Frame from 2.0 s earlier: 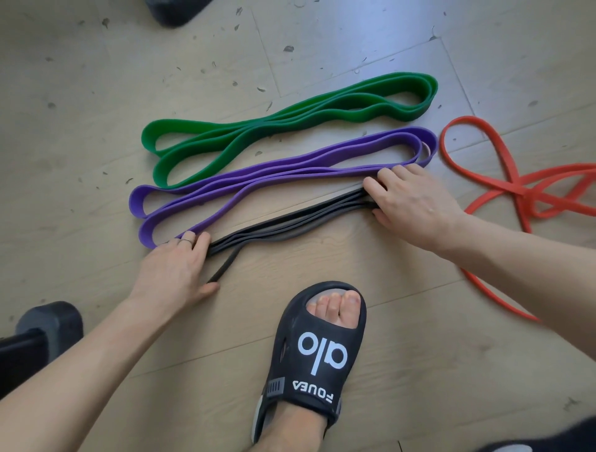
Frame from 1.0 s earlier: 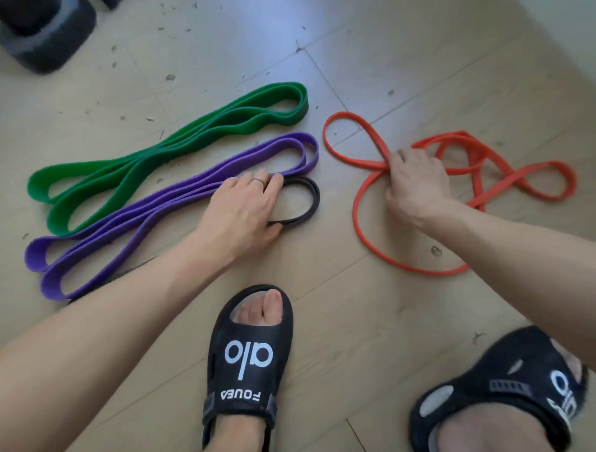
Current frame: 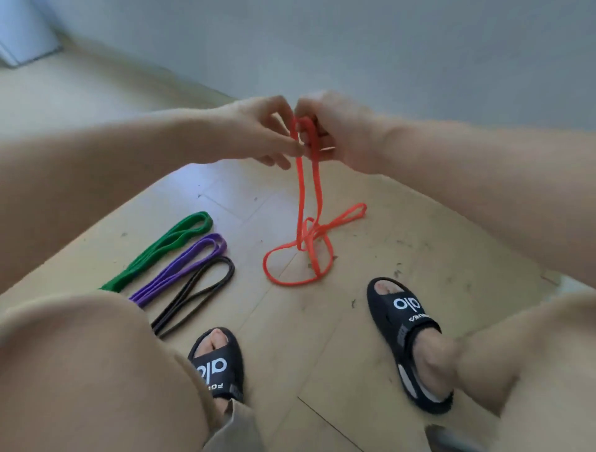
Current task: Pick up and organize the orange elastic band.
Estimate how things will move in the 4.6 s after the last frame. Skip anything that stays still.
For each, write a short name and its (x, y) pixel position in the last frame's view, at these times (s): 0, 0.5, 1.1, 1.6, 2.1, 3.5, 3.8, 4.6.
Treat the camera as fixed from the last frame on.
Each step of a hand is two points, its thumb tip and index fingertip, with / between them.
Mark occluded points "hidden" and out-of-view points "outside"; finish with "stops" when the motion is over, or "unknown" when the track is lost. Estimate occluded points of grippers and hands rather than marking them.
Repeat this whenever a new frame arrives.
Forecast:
orange elastic band: (309, 219) (346, 223) (333, 208) (326, 211) (318, 210) (287, 193) (297, 195) (299, 189)
left hand: (303, 154)/(298, 134) (375, 170)/(367, 164) (341, 158)/(356, 162) (349, 156)/(346, 160) (349, 147)/(343, 157) (346, 127)/(334, 156) (345, 124)/(332, 156) (324, 144)/(335, 163)
right hand: (296, 120)/(297, 127) (351, 122)/(355, 137) (346, 98)/(343, 114) (369, 99)/(367, 107) (372, 130)/(369, 124) (384, 89)/(387, 106) (383, 86)/(386, 108) (378, 83)/(381, 112)

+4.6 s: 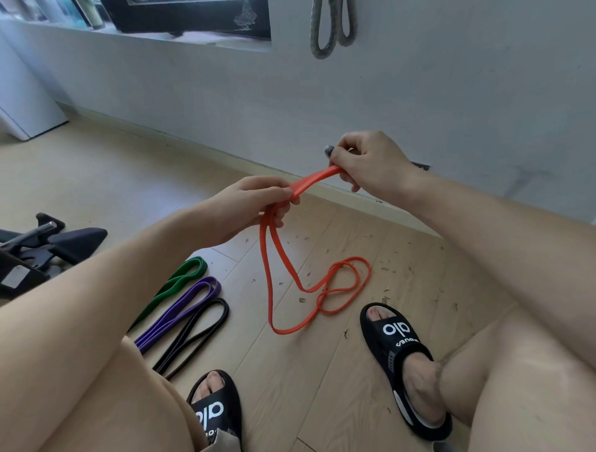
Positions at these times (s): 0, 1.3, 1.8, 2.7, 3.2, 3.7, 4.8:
orange elastic band: (271, 233) (277, 244) (272, 242) (278, 246) (274, 242) (271, 242) (281, 236)
left hand: (289, 194)/(300, 209) (293, 206)/(292, 223) (297, 222)/(284, 202) (294, 213)/(286, 212) (284, 199)/(294, 205) (289, 198)/(296, 201) (303, 200)/(306, 202)
right hand: (325, 145)/(331, 166) (303, 196)/(329, 197) (308, 188)/(333, 193) (314, 184)/(336, 191) (311, 188)/(331, 189) (313, 184)/(333, 188) (296, 178)/(302, 204)

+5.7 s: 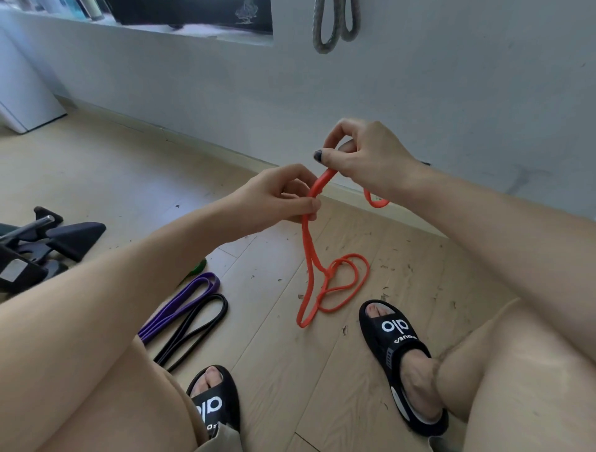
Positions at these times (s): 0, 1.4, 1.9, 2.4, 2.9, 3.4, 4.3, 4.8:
orange elastic band: (307, 238) (282, 222) (290, 222) (286, 224) (269, 233) (271, 236) (307, 207) (300, 229)
left hand: (316, 204)/(317, 196) (307, 200)/(312, 197) (302, 201)/(309, 186) (307, 207)/(303, 195) (310, 204)/(296, 213) (316, 198)/(304, 210) (328, 214)/(309, 203) (312, 213)/(303, 207)
right hand: (316, 150)/(326, 152) (321, 146)/(331, 154) (315, 148)/(321, 178) (303, 177)/(315, 188) (329, 167)/(337, 180) (310, 179)/(315, 194) (312, 174)/(319, 189) (322, 179)/(328, 190)

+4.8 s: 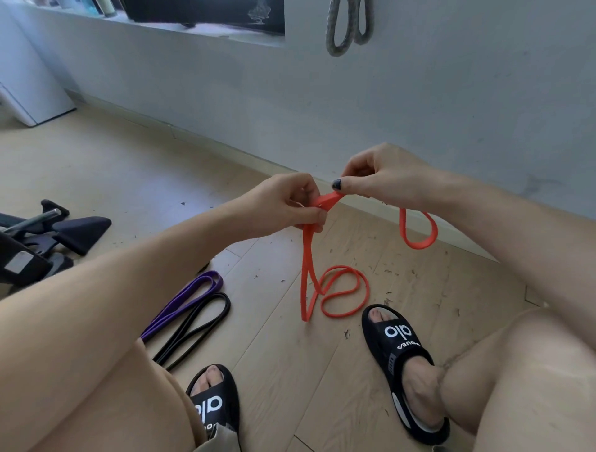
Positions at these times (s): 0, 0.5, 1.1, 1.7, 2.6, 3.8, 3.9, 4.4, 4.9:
orange elastic band: (308, 231) (277, 224) (275, 232) (261, 234) (315, 203) (315, 196) (320, 196) (318, 190) (316, 199)
left hand: (321, 216)/(312, 209) (309, 194)/(313, 212) (314, 191)/(301, 217) (315, 188)/(288, 218) (308, 213)/(308, 227) (308, 208)/(311, 218) (313, 207)/(318, 218) (319, 205)/(314, 213) (310, 212)/(319, 217)
right hand: (332, 182)/(339, 193) (325, 178)/(334, 193) (317, 190)/(321, 205) (340, 191)/(339, 206) (340, 197)/(343, 212) (338, 166)/(348, 187) (346, 171)/(356, 191) (327, 172)/(341, 195) (317, 184)/(326, 204)

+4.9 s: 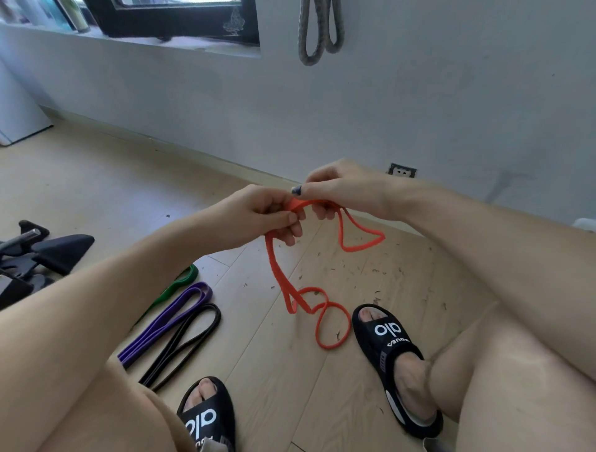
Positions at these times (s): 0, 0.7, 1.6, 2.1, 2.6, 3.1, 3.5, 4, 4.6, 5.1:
orange elastic band: (294, 205) (294, 199) (287, 200) (287, 200) (287, 193) (286, 186) (290, 190) (298, 201) (306, 190) (297, 192)
left hand: (290, 218)/(299, 222) (289, 214)/(296, 221) (272, 221)/(282, 221) (269, 223)/(279, 220) (267, 211)/(284, 213) (267, 186)/(285, 197) (273, 204)/(278, 215) (290, 202)/(294, 217) (295, 191)/(288, 217) (291, 199)/(285, 224)
right hand: (294, 191)/(304, 210) (304, 187)/(308, 207) (307, 175)/(320, 191) (305, 174)/(320, 190) (317, 160)/(328, 178) (320, 161)/(331, 176) (318, 165)/(330, 182) (290, 187)/(302, 211) (298, 175)/(311, 201) (301, 171)/(317, 197)

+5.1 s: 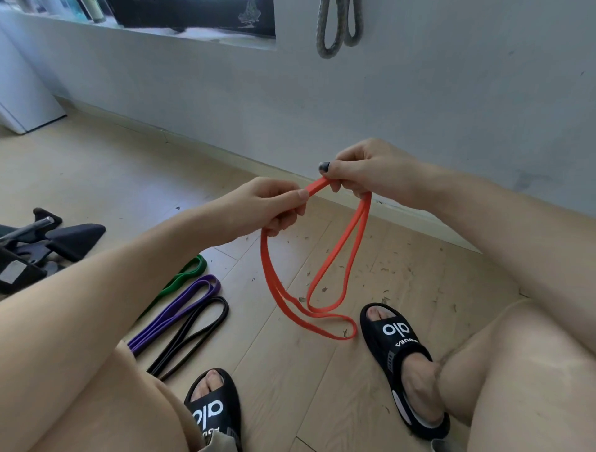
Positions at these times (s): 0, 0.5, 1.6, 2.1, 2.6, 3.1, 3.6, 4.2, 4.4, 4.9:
orange elastic band: (315, 187) (313, 180) (304, 190) (307, 179) (308, 191) (308, 188) (308, 196) (307, 189) (309, 189) (302, 195)
left hand: (308, 194)/(301, 219) (308, 185)/(312, 209) (304, 197)/(304, 216) (280, 194)/(287, 211) (289, 200)/(291, 214) (283, 192)/(280, 218) (280, 190)/(285, 216) (270, 202)/(281, 223) (271, 197)/(283, 216) (276, 204)/(288, 227)
right hand: (319, 166)/(335, 193) (313, 165)/(323, 187) (303, 176)/(315, 198) (329, 157)/(343, 179) (310, 175)/(325, 199) (324, 173)/(338, 190) (310, 177)/(321, 207) (328, 167)/(344, 189) (321, 168)/(332, 198) (311, 172)/(324, 192)

